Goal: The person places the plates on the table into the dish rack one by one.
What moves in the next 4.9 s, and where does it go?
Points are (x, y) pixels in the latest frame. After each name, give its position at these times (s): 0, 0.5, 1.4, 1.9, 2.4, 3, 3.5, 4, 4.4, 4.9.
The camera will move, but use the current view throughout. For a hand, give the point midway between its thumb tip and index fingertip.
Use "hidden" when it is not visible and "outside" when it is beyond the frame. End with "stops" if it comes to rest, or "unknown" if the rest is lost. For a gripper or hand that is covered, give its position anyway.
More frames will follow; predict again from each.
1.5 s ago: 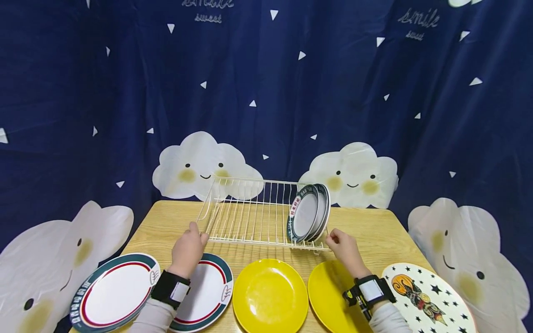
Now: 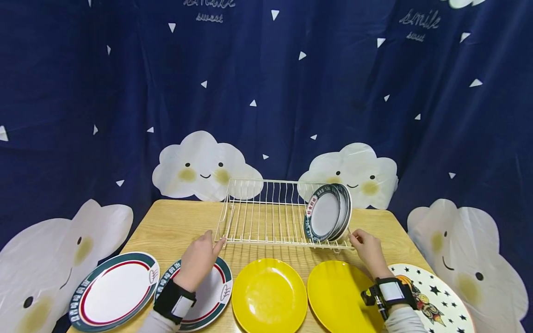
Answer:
white plate with teal and red rim: (115, 291) (115, 291) (115, 291) (117, 288) (119, 285) (151, 265) (185, 244) (227, 246) (252, 258) (266, 271)
left hand: (220, 238) (184, 266) unknown
right hand: (353, 237) (353, 237) (353, 237) (353, 237) (353, 237) (353, 237) (356, 235) (355, 235) (328, 247) (304, 267)

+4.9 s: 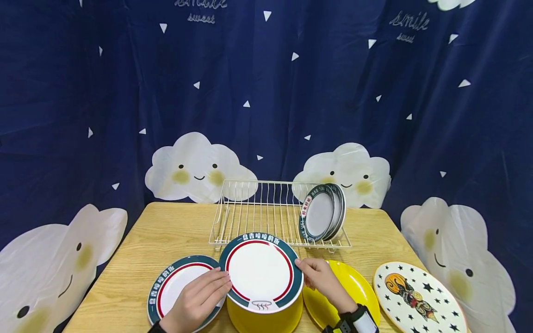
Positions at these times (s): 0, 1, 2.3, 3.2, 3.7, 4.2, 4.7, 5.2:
white plate with teal and red rim: (261, 273) (274, 265) (326, 217) (312, 208) (305, 212) (304, 212) stops
left hand: (232, 287) (235, 282) (216, 228) stops
right hand: (299, 268) (311, 263) (357, 233) (330, 206) (324, 211) (320, 209) (311, 214) (312, 219)

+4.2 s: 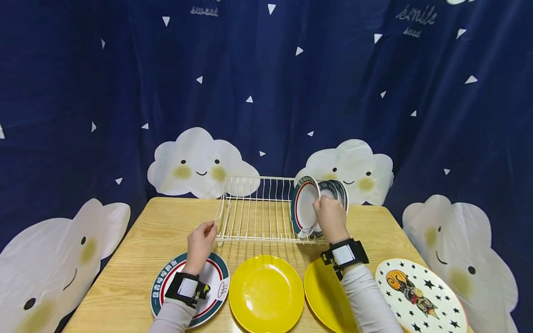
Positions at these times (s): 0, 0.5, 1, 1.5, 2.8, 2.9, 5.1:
right hand: (322, 205) (313, 210) (315, 215) (314, 219) (353, 237) stops

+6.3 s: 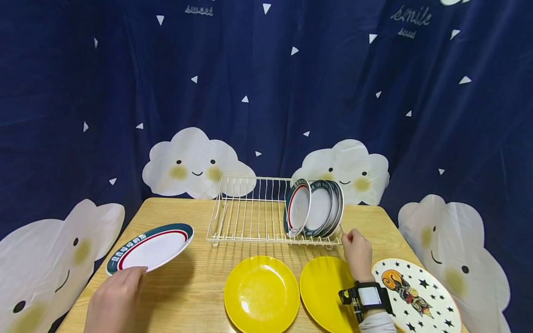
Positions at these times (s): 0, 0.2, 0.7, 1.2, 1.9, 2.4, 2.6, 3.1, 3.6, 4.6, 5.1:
white plate with teal and red rim: (151, 250) (163, 235) (215, 224) (246, 237) (265, 255) (269, 256) (272, 252) (293, 231) (308, 213) (295, 201) (291, 208)
left hand: (150, 273) (158, 263) (201, 252) (229, 262) (244, 277) (245, 278) (247, 275) (224, 244) (213, 224) stops
right hand: (348, 238) (348, 237) (349, 238) (339, 232) (303, 249) (305, 251) (310, 249) (329, 238) (340, 228) (311, 203) (303, 207)

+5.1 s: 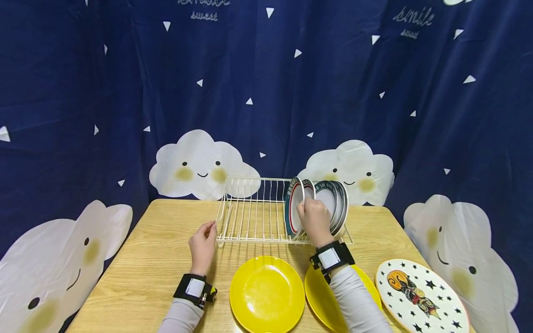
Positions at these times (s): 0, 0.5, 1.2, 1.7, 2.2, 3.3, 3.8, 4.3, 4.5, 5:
left hand: (218, 223) (218, 223) (218, 222) (217, 222) (217, 222) (218, 223) (218, 223) (218, 223) (218, 224) (222, 241)
right hand: (307, 207) (307, 212) (304, 216) (308, 219) (310, 220) (331, 222) (352, 231) (353, 236) stops

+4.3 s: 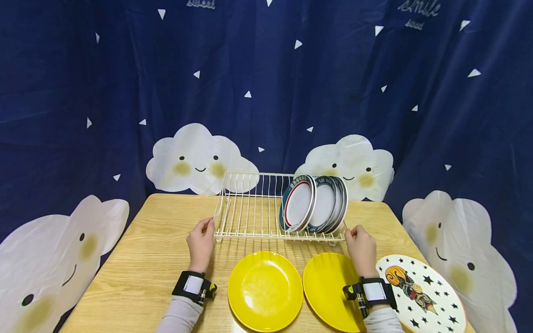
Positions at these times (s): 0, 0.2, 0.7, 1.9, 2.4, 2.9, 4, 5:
yellow plate: (265, 291) (265, 291) (265, 291) (265, 291) (265, 289) (269, 292) (272, 258) (274, 254)
left hand: (216, 219) (216, 220) (220, 237) (246, 322) (249, 322) (248, 305) (243, 274) (247, 272)
right hand: (352, 233) (352, 233) (352, 233) (352, 233) (352, 233) (352, 233) (330, 234) (310, 246)

